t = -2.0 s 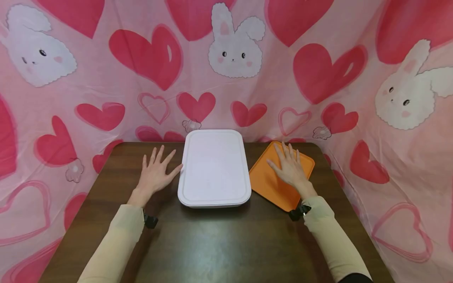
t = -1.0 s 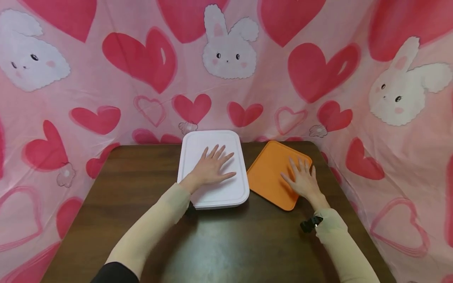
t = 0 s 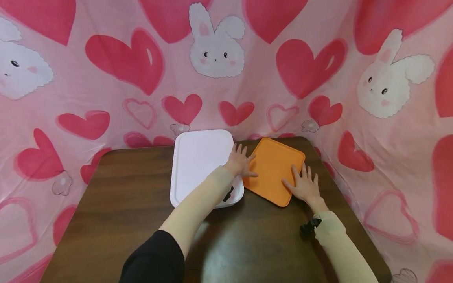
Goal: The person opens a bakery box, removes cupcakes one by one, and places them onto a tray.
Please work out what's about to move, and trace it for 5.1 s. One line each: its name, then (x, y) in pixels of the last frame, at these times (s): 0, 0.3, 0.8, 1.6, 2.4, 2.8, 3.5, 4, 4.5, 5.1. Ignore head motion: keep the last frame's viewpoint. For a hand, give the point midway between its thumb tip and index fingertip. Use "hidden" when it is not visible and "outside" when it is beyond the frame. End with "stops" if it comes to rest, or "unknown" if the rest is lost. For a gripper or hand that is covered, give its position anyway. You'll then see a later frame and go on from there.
left hand: (258, 166) (264, 172) (260, 179) (266, 187) (271, 192) (271, 191) (188, 144) (166, 155) (172, 160) (174, 163)
right hand: (289, 173) (289, 175) (289, 177) (292, 172) (295, 171) (296, 169) (267, 154) (247, 154) (239, 155) (235, 158)

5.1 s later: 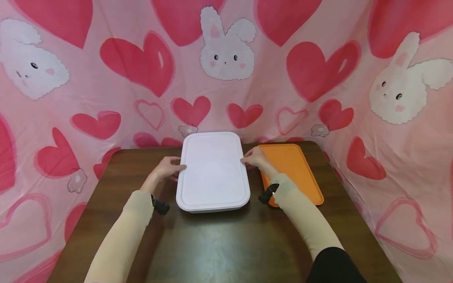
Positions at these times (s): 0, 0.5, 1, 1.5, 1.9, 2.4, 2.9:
white box lid: (213, 169) (213, 169) (210, 168) (203, 166) (194, 168) (183, 171) (172, 170)
left hand: (182, 164) (182, 163) (178, 165) (168, 163) (158, 164) (145, 169) (140, 170)
right hand: (242, 161) (243, 161) (240, 156) (236, 155) (227, 155) (215, 156) (203, 157)

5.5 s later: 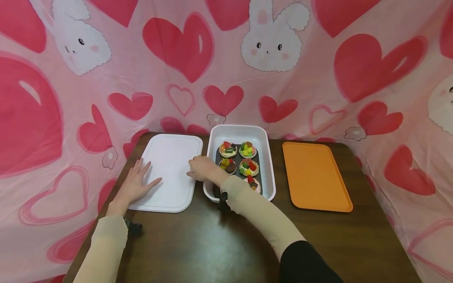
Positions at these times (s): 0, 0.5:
left hand: (153, 172) (180, 173)
right hand: (189, 172) (213, 146)

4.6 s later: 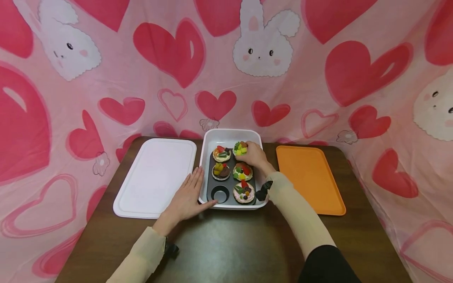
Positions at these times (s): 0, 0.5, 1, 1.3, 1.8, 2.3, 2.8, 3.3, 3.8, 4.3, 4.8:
cupcake with yellow and green fruit: (241, 149) (243, 150) (245, 150) (246, 147) (249, 148) (264, 150) (280, 153) (289, 157) (302, 156) (309, 154) (309, 154)
right hand: (240, 153) (241, 154) (243, 151) (245, 149) (250, 150) (265, 151) (282, 154) (292, 158) (304, 158) (313, 157) (313, 156)

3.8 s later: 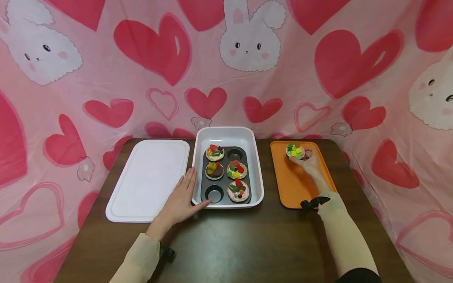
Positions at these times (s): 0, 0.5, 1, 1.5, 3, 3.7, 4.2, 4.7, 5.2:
cupcake with yellow and green fruit: (295, 152) (303, 149) (303, 149) (304, 150) stops
right hand: (298, 153) (307, 152) (307, 151) (308, 154) (307, 153) (280, 159) (262, 162) (247, 165) (235, 167)

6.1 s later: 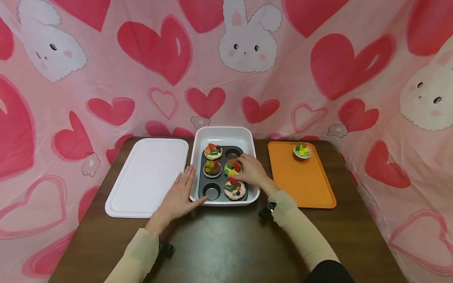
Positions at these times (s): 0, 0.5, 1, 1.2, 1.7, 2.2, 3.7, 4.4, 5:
cupcake with strawberry and yellow fruit: (233, 168) (234, 167) (235, 167) (235, 167) (237, 164) (240, 161) (243, 155) (257, 151) (268, 151)
right hand: (232, 170) (233, 170) (234, 170) (233, 169) (233, 165) (237, 164) (246, 156) (259, 152) (270, 154)

